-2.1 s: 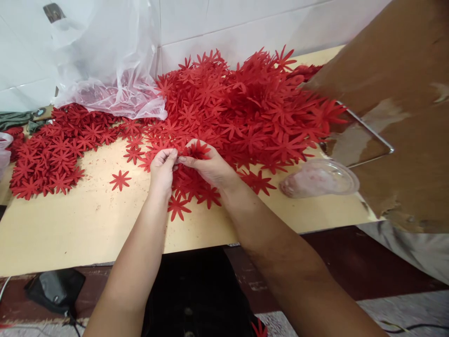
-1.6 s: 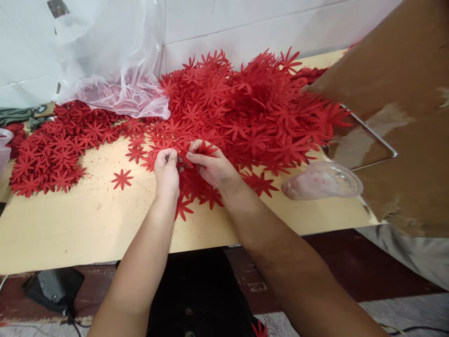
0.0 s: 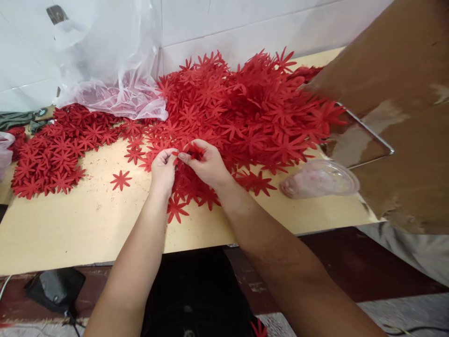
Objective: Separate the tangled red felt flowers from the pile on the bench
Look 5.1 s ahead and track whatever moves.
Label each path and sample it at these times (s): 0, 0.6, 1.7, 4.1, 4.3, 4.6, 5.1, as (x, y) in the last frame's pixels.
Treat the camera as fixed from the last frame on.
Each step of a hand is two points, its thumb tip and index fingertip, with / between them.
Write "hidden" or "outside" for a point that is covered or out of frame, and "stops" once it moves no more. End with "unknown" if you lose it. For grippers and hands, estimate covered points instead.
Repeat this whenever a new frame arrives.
bunch of red felt flowers: (191, 152) (225, 137) (180, 150) hidden hidden hidden hidden
left hand: (176, 151)/(176, 153) (152, 147)/(152, 152) (181, 164)/(176, 151) unknown
right hand: (175, 156)/(185, 155) (206, 134)/(212, 137) (184, 150)/(182, 146) (150, 163)/(151, 153) (151, 149)/(154, 140) (140, 157)/(144, 142) (135, 169)/(139, 147)

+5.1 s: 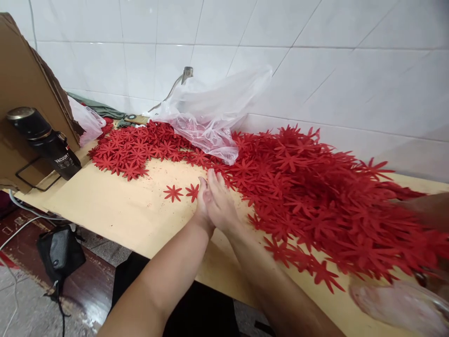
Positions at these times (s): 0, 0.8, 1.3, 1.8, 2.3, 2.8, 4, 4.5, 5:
bunch of red felt flowers: hidden hidden (217, 194) (224, 197) (226, 194) (239, 193) (256, 201) (252, 193) (257, 194)
left hand: (203, 179)/(224, 172) (216, 180)/(231, 179) (208, 183)/(227, 184) (211, 178)/(234, 187) (216, 183)/(231, 189) (237, 193)/(241, 190) (262, 202)/(251, 196) (248, 199)/(246, 191) (386, 255)/(401, 254)
right hand: (206, 185)/(209, 169) (220, 175)/(217, 166) (425, 276)/outside (420, 285)/(433, 302) (219, 214)/(214, 200) (229, 193)/(233, 180) (407, 239)/(398, 231) (244, 193)/(241, 191) (252, 188)/(247, 192)

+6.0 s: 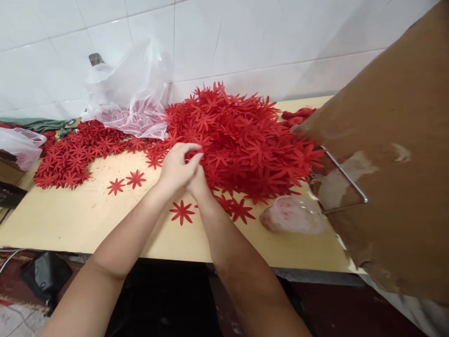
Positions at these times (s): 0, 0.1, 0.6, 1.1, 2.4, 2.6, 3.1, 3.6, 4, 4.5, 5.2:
bunch of red felt flowers: (192, 155) (178, 164) (169, 173) (173, 169) (176, 169) (180, 170) (176, 170) (167, 173) (173, 165) (180, 164) (181, 163)
left hand: (199, 155)/(203, 150) (182, 162)/(179, 155) (165, 164)/(164, 166) (164, 163)/(158, 172) (174, 165)/(169, 172) (169, 165)/(170, 164) (179, 170)/(181, 167) (161, 161)/(161, 165) (172, 164)/(167, 166) (175, 165)/(173, 169) (176, 168)/(176, 166)
right hand: (174, 164)/(173, 168) (176, 162)/(176, 172) (163, 176)/(167, 174) (173, 168)/(178, 170) (176, 170)/(182, 167) (177, 169)/(183, 170) (174, 166)/(181, 179) (167, 174)/(175, 179) (175, 166)/(181, 168) (184, 162)/(191, 165) (186, 161)/(190, 168)

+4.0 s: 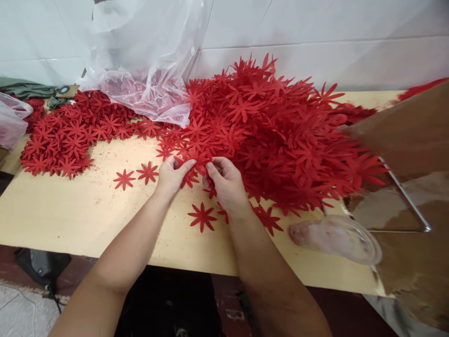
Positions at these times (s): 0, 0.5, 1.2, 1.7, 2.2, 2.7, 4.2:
bunch of red felt flowers: (199, 160) (207, 159) (207, 158) (210, 158) (236, 150) (237, 147) (197, 156)
left hand: (199, 159)/(188, 160) (200, 161)/(196, 164) (199, 164)/(198, 160) (197, 164)/(188, 172) (190, 163)/(189, 164) (189, 162)/(183, 164) (188, 156)/(189, 158)
right hand: (204, 163)/(206, 164) (215, 159)/(220, 162) (217, 158)/(217, 166) (220, 156)/(224, 165) (235, 150)/(238, 165) (230, 152)/(235, 159) (195, 173)/(195, 166)

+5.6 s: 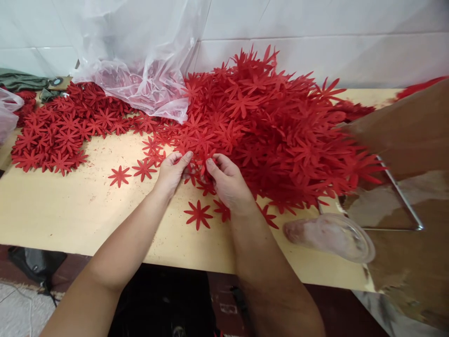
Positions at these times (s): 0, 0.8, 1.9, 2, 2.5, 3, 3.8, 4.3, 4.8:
left hand: (194, 149)/(188, 160) (200, 151)/(192, 167) (202, 163)/(199, 148) (208, 164)/(205, 156) (190, 151)/(187, 156) (183, 152)/(181, 150) (192, 157)/(190, 140) (190, 153)/(192, 156) (198, 160)/(197, 143)
right hand: (205, 159)/(207, 162) (196, 169)/(204, 160) (206, 158)/(207, 166) (201, 161)/(201, 165) (190, 170)/(192, 162) (212, 160)/(218, 159) (208, 162)/(215, 158) (200, 170)/(199, 155) (203, 160)/(208, 162)

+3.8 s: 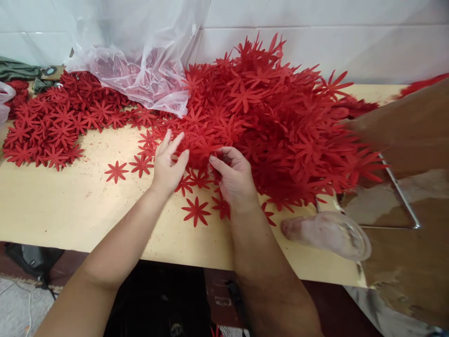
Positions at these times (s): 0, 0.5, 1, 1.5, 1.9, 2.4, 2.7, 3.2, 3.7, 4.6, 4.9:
bunch of red felt flowers: (200, 150) (193, 156) (200, 153) (191, 151) (201, 155) (191, 149) (199, 149) (198, 152) (201, 152) (223, 151) (206, 155)
left hand: (190, 153)/(188, 134) (189, 149)/(190, 152) (197, 155)/(196, 138) (181, 146)/(179, 139) (206, 159)/(204, 154) (185, 150)/(179, 147) (192, 149)/(188, 149) (192, 155)/(186, 147) (196, 151)/(188, 148) (201, 157)/(199, 143) (214, 164)/(210, 151)
right hand: (207, 157)/(214, 153) (198, 166)/(198, 150) (202, 155)/(207, 157) (198, 162)/(204, 151) (206, 152)/(210, 167) (202, 159)/(209, 150) (217, 146)/(215, 161) (208, 157)/(213, 154) (214, 154)/(219, 153) (224, 149)/(230, 153) (208, 157)/(210, 150)

